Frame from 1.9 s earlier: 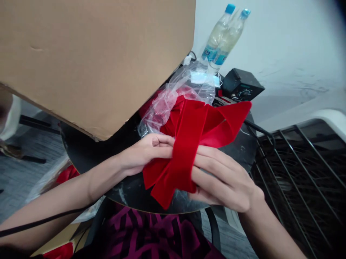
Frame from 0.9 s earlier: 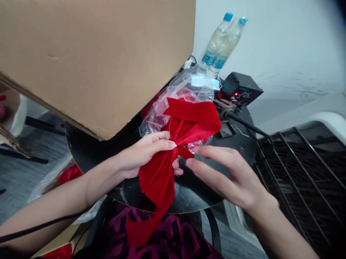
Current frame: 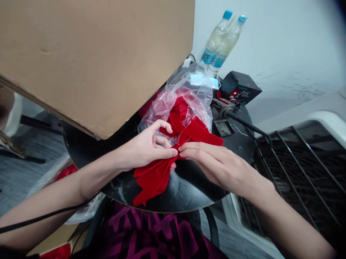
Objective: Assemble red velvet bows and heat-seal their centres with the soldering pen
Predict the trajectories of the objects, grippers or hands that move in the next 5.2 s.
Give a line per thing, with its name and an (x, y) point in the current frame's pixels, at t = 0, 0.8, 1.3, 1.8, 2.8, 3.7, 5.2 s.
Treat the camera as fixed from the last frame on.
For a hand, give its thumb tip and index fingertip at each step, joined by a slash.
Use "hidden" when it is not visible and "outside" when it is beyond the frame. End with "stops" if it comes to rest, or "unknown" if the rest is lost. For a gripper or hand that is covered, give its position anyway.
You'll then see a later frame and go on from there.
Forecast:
red velvet bow: (177, 151) (176, 157) (177, 159) (175, 153) (166, 138) (165, 140) (174, 152)
left hand: (181, 153)/(170, 134) (179, 161)/(179, 141) (176, 163)/(177, 140) (180, 160)/(180, 148) (171, 142)/(165, 137) (169, 145)/(161, 133) (174, 159)/(173, 129)
right hand: (193, 161)/(181, 156) (183, 158)/(181, 157) (184, 156)/(175, 149) (186, 150)/(179, 152) (176, 151)/(179, 146) (166, 162)/(161, 161) (176, 153)/(170, 161)

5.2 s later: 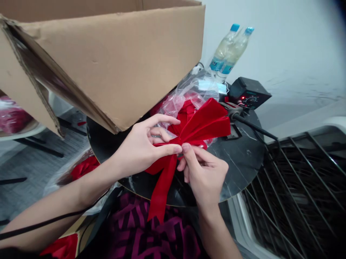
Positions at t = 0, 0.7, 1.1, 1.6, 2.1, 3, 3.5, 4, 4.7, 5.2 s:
red velvet bow: (181, 144) (186, 144) (186, 142) (183, 140) (182, 142) (184, 143) (178, 136) (182, 140) (184, 137) (183, 134)
black soldering pen: (241, 119) (241, 119) (241, 119) (241, 119) (241, 119) (241, 119) (241, 119) (241, 119) (241, 119) (250, 120)
left hand: (180, 149)/(181, 124) (186, 143)/(187, 141) (182, 142)/(186, 139) (181, 139)/(180, 134) (183, 146)/(177, 126) (184, 139)/(175, 126) (179, 136)/(171, 122) (183, 139)/(175, 129) (184, 140)/(184, 133) (182, 135)/(183, 130)
right hand: (183, 144)/(176, 153) (188, 141)/(183, 150) (190, 139)/(184, 149) (199, 143)/(192, 151) (188, 148)/(184, 140) (201, 153)/(192, 148) (179, 147)/(178, 148) (187, 146)/(184, 154) (237, 122)/(239, 128) (241, 115)/(245, 116)

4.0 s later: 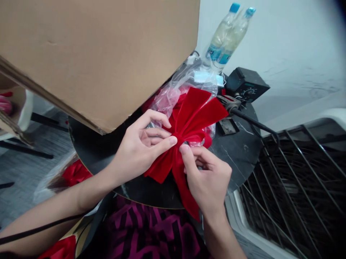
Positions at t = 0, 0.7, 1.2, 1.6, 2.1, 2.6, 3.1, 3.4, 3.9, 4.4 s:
red velvet bow: (178, 141) (180, 138) (178, 134) (178, 134) (175, 136) stops
black soldering pen: (239, 114) (239, 114) (249, 114) (286, 133) (219, 147) (211, 144) (208, 144) (207, 143) (206, 145) (211, 150)
left hand: (179, 141)/(170, 129) (180, 141)/(180, 133) (178, 135)/(179, 129) (178, 136)/(178, 129) (176, 137)/(176, 131) stops
right hand: (184, 148)/(181, 156) (236, 117)/(238, 123) (240, 109)/(243, 110) (283, 129)/(291, 127) (221, 154)/(224, 150) (211, 152)/(212, 146) (208, 150)/(209, 148) (205, 150)/(208, 149) (201, 148)/(206, 146) (210, 155)/(213, 154)

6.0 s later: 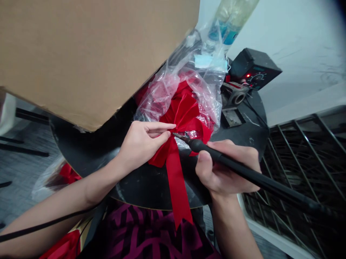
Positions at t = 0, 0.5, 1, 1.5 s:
black soldering pen: (219, 157) (260, 129) (286, 112) (259, 103)

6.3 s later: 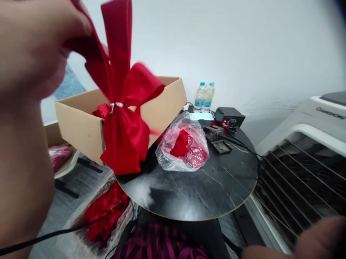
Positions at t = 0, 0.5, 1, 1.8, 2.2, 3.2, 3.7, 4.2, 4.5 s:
red velvet bow with silver tie: hidden (173, 154) (191, 151) (175, 174) stops

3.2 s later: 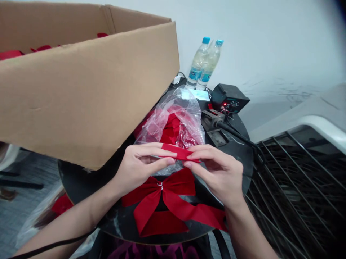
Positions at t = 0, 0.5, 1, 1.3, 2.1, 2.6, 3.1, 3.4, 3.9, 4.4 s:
red velvet bow with silver tie: (161, 186) (161, 186) (161, 186) (161, 186) (161, 186) (161, 189) (163, 241) (169, 227) (170, 187) (178, 177)
small red velvet strip: (180, 153) (180, 156) (180, 160) (178, 161) (175, 164) (209, 179) (208, 212) (197, 215) (211, 180) (213, 165)
left hand: (175, 164)/(177, 156) (175, 160)/(174, 152) (175, 167)/(175, 150) (176, 165)/(175, 151) (168, 163)/(172, 166) (157, 194)/(157, 190) (173, 246)/(157, 230) (178, 234)/(172, 184) (175, 211)/(183, 167) (183, 167)/(181, 164)
right hand: (186, 163)/(188, 158) (183, 160)/(180, 144) (182, 166)/(179, 154) (180, 163)/(175, 162) (176, 166)/(176, 171) (215, 185)/(214, 187) (212, 224)/(214, 227) (205, 228)/(207, 233) (216, 187)/(219, 192) (222, 172)/(219, 171)

